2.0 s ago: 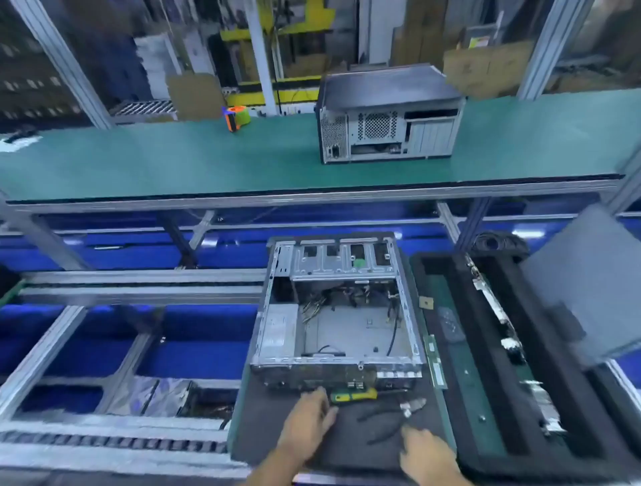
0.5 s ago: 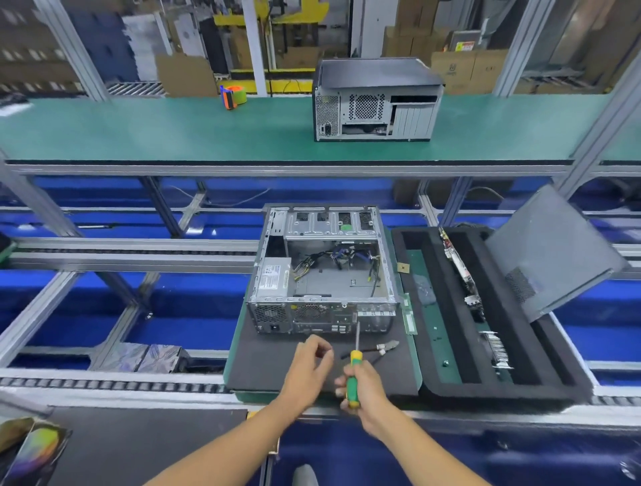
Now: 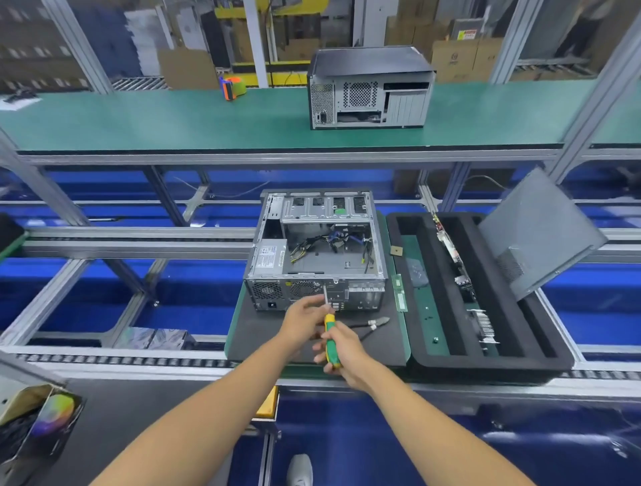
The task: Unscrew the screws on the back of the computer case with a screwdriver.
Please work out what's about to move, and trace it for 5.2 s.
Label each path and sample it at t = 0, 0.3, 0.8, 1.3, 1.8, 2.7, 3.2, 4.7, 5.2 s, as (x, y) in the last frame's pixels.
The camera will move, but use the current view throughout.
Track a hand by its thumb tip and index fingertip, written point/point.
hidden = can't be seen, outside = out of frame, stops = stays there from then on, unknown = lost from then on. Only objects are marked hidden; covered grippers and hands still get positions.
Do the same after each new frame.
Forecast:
left hand: (329, 307)/(325, 299) (324, 305)/(321, 289) (325, 306)/(323, 289) (324, 304)/(321, 286) (327, 302)/(322, 290) (325, 297)/(328, 296) (324, 296)/(326, 294) (326, 296)/(321, 295) (321, 285)/(316, 270)
right hand: (325, 336)/(322, 337) (323, 326)/(317, 334) (327, 318)/(318, 330) (325, 320)/(317, 331) (326, 322)/(319, 325) (319, 323)/(311, 330) (320, 329)/(311, 330) (323, 321)/(306, 327) (313, 326)/(308, 327)

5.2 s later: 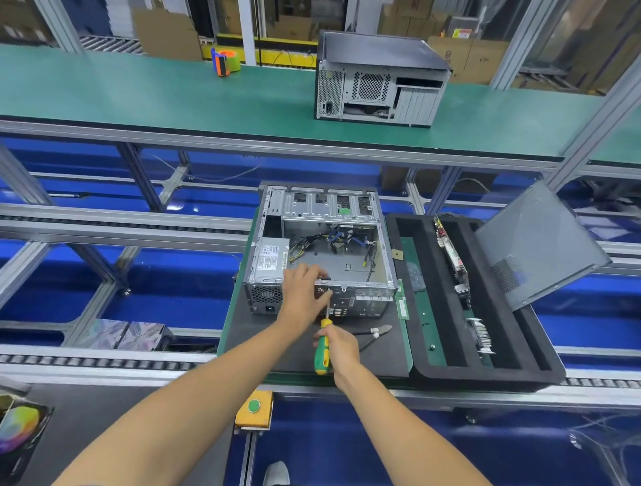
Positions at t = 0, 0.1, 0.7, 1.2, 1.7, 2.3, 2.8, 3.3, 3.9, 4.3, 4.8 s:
left hand: (331, 293)/(326, 277) (331, 297)/(332, 267) (326, 301)/(332, 304) (335, 295)/(333, 289) (328, 291)/(331, 294) (328, 303)/(336, 313) (334, 301)/(329, 307) (340, 316)/(335, 308) (341, 324)/(324, 304) (335, 322)/(321, 325) (335, 334)/(330, 332)
right hand: (320, 337)/(315, 337) (321, 336)/(318, 339) (316, 331)/(321, 335) (330, 336)/(319, 343) (318, 339)/(315, 344) (330, 329)/(325, 344) (343, 290)/(334, 273) (338, 285)/(330, 278) (341, 288)/(332, 274) (340, 301)/(326, 306) (326, 295)/(319, 294)

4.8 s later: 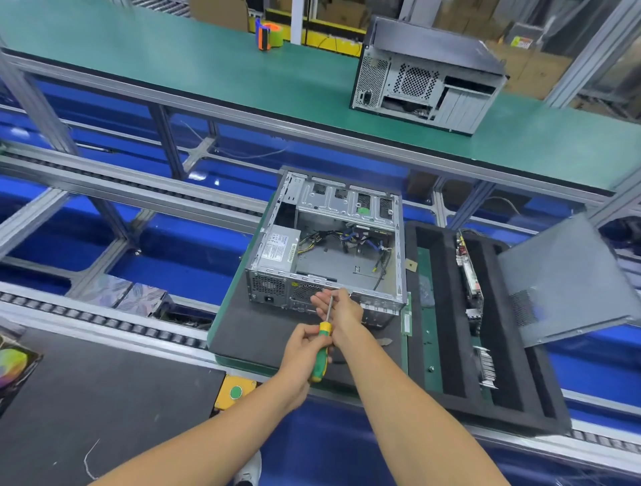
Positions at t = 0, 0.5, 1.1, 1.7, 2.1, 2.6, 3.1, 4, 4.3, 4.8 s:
left hand: (331, 339)/(326, 336) (324, 335)/(318, 342) (327, 338)/(326, 347) (313, 329)/(317, 339) (307, 341)/(305, 344) (321, 291)/(318, 301) (336, 290)/(341, 300) (333, 294)/(339, 299) stops
right hand: (329, 296)/(321, 294) (330, 296)/(322, 294) (333, 297)/(322, 295) (334, 297)/(321, 296) (309, 336)/(307, 340) (317, 352)/(310, 355) (316, 348)/(309, 353) (327, 354)/(309, 360) (317, 356)/(326, 362) (321, 355)/(311, 352)

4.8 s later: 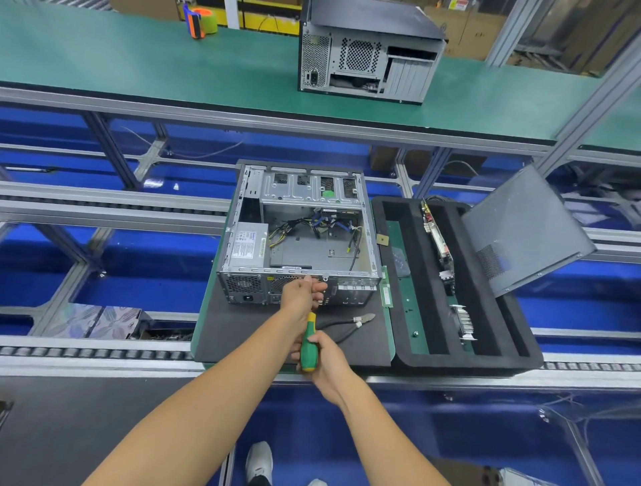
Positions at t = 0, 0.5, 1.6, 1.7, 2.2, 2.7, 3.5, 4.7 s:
green and yellow screwdriver: (311, 327) (314, 325) (316, 326) (318, 327) (317, 327) (321, 323) (325, 339) (278, 323)
left hand: (307, 278)/(318, 284) (310, 278)/(319, 285) (310, 279)/(318, 284) (310, 280)/(319, 284) (309, 279)/(318, 283) (307, 279)/(318, 283) (299, 302)/(300, 305) (271, 281)/(277, 283)
right hand: (307, 342)/(297, 342) (312, 334)/(299, 342) (309, 326)/(312, 337) (317, 328)/(304, 341) (315, 330)/(312, 340) (316, 330)/(323, 334) (319, 350)/(325, 351) (271, 332)/(279, 332)

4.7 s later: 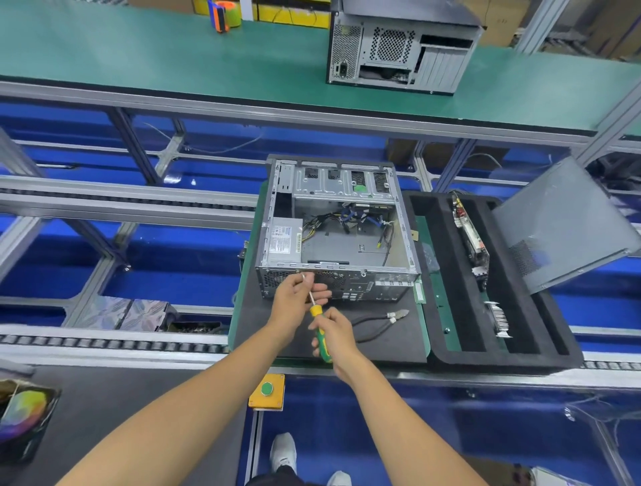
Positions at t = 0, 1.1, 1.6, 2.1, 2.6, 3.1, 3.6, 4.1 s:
left hand: (310, 276)/(315, 278) (310, 276)/(318, 279) (312, 278)/(319, 281) (313, 276)/(320, 279) (312, 278)/(321, 279) (318, 279)/(322, 284) (315, 283)/(315, 292) (317, 291)/(317, 288)
right hand: (311, 327)/(319, 327) (308, 325)/(313, 327) (309, 323)/(312, 328) (310, 317)/(312, 327) (306, 327)/(309, 325) (311, 321)/(315, 326) (313, 320)/(296, 335) (314, 312)/(308, 335)

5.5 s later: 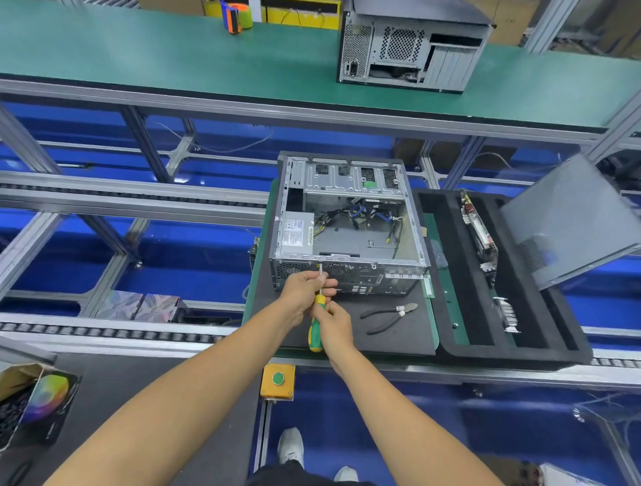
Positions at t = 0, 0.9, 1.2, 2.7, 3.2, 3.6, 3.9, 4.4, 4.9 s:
right hand: (313, 310)/(316, 318) (317, 316)/(304, 325) (312, 314)/(305, 320) (322, 324)/(313, 329) (315, 322)/(296, 334) (318, 318)/(313, 332) (320, 322)/(301, 336) (317, 315)/(311, 328) (319, 323)/(320, 328)

